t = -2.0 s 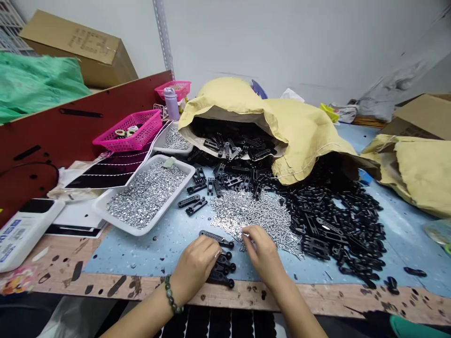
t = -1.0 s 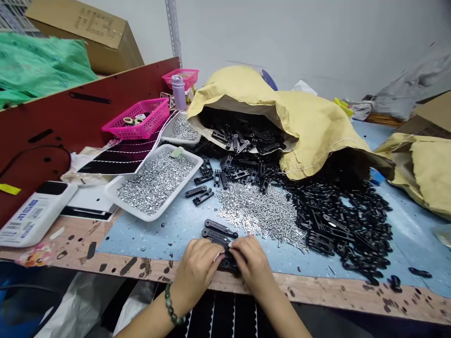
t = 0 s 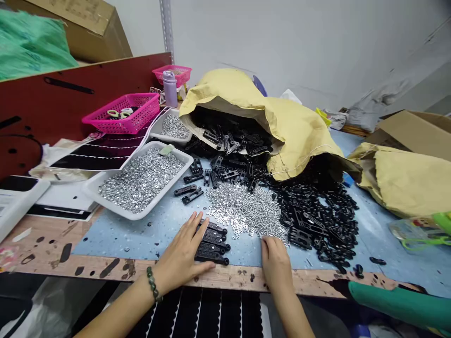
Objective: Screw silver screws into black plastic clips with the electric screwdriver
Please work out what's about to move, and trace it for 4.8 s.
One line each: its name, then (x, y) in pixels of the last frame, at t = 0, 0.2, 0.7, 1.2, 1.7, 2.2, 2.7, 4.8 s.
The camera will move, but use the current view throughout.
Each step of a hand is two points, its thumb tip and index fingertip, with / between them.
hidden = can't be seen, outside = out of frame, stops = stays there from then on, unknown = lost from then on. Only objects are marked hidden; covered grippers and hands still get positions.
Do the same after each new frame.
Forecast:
green electric screwdriver: (402, 304) (402, 304) (353, 267) (322, 244) (296, 225) (261, 205) (275, 221) (287, 253)
left hand: (214, 259)/(210, 218) (214, 262)/(210, 218) (212, 258)/(209, 219) (215, 261)/(212, 217) (214, 259)/(215, 222) (214, 261)/(215, 224) stops
right hand: (266, 242)/(263, 242) (245, 248)/(240, 248) (222, 257)/(223, 254) unknown

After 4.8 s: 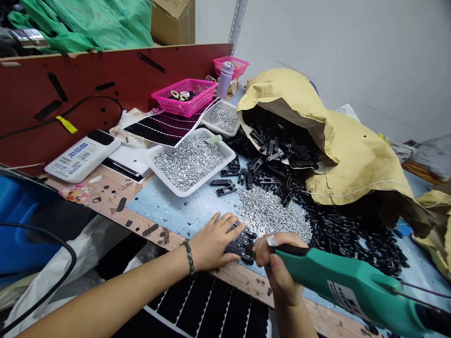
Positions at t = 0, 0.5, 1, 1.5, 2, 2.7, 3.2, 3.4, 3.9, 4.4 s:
green electric screwdriver: (338, 284) (354, 298) (349, 301) (337, 297) (328, 263) (370, 291) stops
strip of black adhesive pads: hidden hidden hidden hidden hidden outside outside outside (265, 322) (246, 306)
left hand: (240, 258)/(247, 225) (240, 258)/(247, 225) (240, 259)/(247, 225) (241, 259)/(247, 225) (240, 258)/(247, 226) outside outside/(284, 335) outside/(276, 327) outside (223, 274)/(235, 263)
right hand: (270, 247)/(269, 242) (284, 265)/(283, 259) (285, 266)/(283, 259) (282, 268)/(278, 261) (295, 268)/(304, 256) outside/(311, 335) (287, 314)/(281, 312) (301, 315)/(286, 322) outside/(289, 322) (256, 275)/(252, 279)

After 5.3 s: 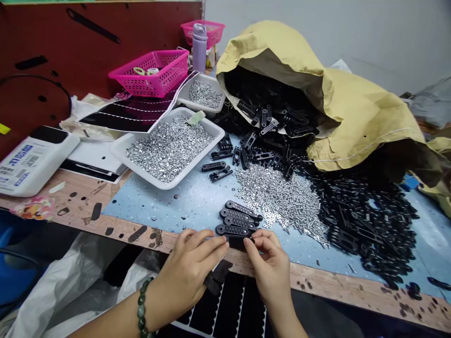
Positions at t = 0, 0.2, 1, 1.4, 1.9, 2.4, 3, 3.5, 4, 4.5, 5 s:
black plastic clip: (236, 242) (237, 242) (233, 244) (232, 240) (237, 242) (244, 234) stops
black plastic clip: (240, 223) (240, 223) (240, 223) (240, 223) (240, 223) (238, 223) (242, 223) (242, 212) stops
strip of black adhesive pads: (218, 276) (219, 276) (213, 268) (210, 264) (212, 260) (213, 255) (213, 249) (214, 244) (215, 245) (219, 241) (219, 238)
left hand: (203, 264)/(233, 247) (206, 264)/(233, 247) (212, 248)/(233, 231) (207, 251)/(228, 233) (210, 247)/(234, 230) (213, 241)/(233, 224) (215, 242)/(236, 225) (213, 231)/(232, 214) (216, 233)/(234, 213) stops
right hand: (247, 238)/(248, 252) (247, 236)/(248, 251) (242, 247)/(236, 237) (241, 227)/(236, 228) (237, 234)/(238, 217) (247, 220)/(244, 223) (241, 225)/(243, 209) (243, 209)/(239, 212) (240, 211)/(241, 209) (240, 211)/(241, 217) (244, 212)/(250, 206)

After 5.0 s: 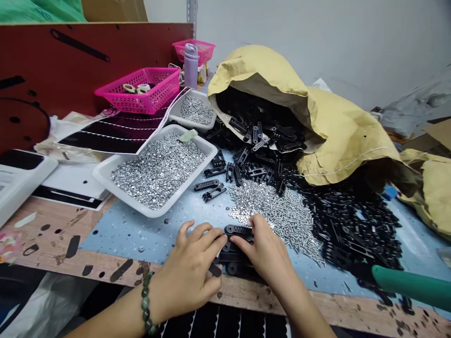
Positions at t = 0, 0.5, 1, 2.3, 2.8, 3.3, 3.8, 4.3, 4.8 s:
black plastic clip: (240, 270) (240, 270) (240, 270) (246, 273) (241, 274) (235, 275) (251, 275) (237, 294) (247, 281)
black plastic clip: (236, 259) (236, 259) (236, 259) (244, 263) (245, 264) (246, 266) (247, 267) (234, 288) (236, 279)
black plastic clip: (239, 247) (239, 247) (239, 247) (251, 255) (251, 256) (251, 258) (251, 259) (232, 276) (234, 269)
black plastic clip: (235, 248) (239, 240) (239, 240) (247, 246) (249, 246) (249, 247) (249, 249) (225, 263) (227, 258)
black plastic clip: (239, 231) (245, 230) (240, 232) (248, 238) (249, 237) (250, 238) (251, 242) (229, 248) (230, 243)
left hand: (214, 265)/(230, 242) (223, 262)/(233, 232) (226, 255)/(239, 233) (237, 267)/(245, 230) (232, 265)/(241, 231) (227, 269)/(242, 230) (244, 285)/(248, 246) (220, 254)/(217, 246) (256, 305)/(270, 266)
right hand: (240, 236)/(246, 229) (252, 241)/(249, 239) (244, 226)/(240, 228) (256, 264)/(258, 237) (242, 291)/(239, 263) (239, 278)/(241, 249) (284, 274)/(280, 240) (250, 235)/(244, 248) outside

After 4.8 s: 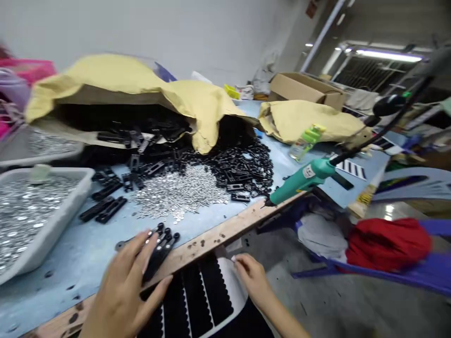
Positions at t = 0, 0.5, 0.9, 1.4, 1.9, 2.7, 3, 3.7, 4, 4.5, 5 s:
black plastic clip: (162, 256) (168, 256) (168, 256) (168, 256) (168, 256) (167, 260) (172, 238) (150, 249) (149, 260) (159, 267) (159, 267)
strip of black adhesive pads: (216, 286) (216, 286) (240, 246) (206, 269) (147, 295) (194, 292) (198, 285) (200, 292) hidden hidden hidden
left hand: (170, 267)/(165, 233) (226, 301)/(240, 276) (224, 300)/(235, 276) (217, 271)/(223, 258) (124, 313)/(138, 271) (160, 299)/(159, 268) (163, 298)/(162, 268) (155, 295)/(164, 264) (126, 300)/(126, 266) (149, 296)/(150, 270) (150, 294)/(150, 267)
right hand: (232, 262)/(227, 264) (227, 245)/(223, 241) (253, 237)/(246, 244) (224, 304)/(230, 250) (171, 257)/(180, 266) (169, 251)/(175, 252) (170, 251)/(176, 232) (160, 279)/(142, 271) (159, 247)/(158, 251) (153, 251)/(154, 257) (158, 253)/(155, 251)

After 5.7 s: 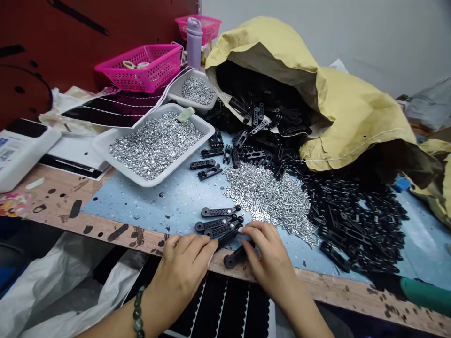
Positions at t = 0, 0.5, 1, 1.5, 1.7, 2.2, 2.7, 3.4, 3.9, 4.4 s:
black plastic clip: (238, 254) (218, 286) (232, 287) (248, 257) (250, 258) (252, 259) (255, 271) (251, 254) (250, 250) (248, 256)
black plastic clip: (227, 236) (225, 237) (223, 238) (221, 239) (233, 243) (238, 238) (250, 243) (238, 236) (237, 235) (238, 240)
left hand: (212, 255)/(220, 244) (231, 271)/(234, 283) (252, 310)/(241, 306) (225, 251)/(228, 244) (230, 249)/(236, 237) (234, 252)/(238, 240) (235, 256)/(237, 254) (238, 267)/(242, 259) (238, 267)/(242, 259) (224, 249)/(227, 246)
right hand: (247, 240)/(238, 233) (240, 274)/(222, 268) (243, 288)/(228, 284) (276, 246)/(271, 230) (264, 258)/(260, 244) (263, 256)/(256, 244) (239, 251)/(245, 222) (262, 271)/(251, 260) (260, 269)/(247, 253) (264, 251)/(260, 233)

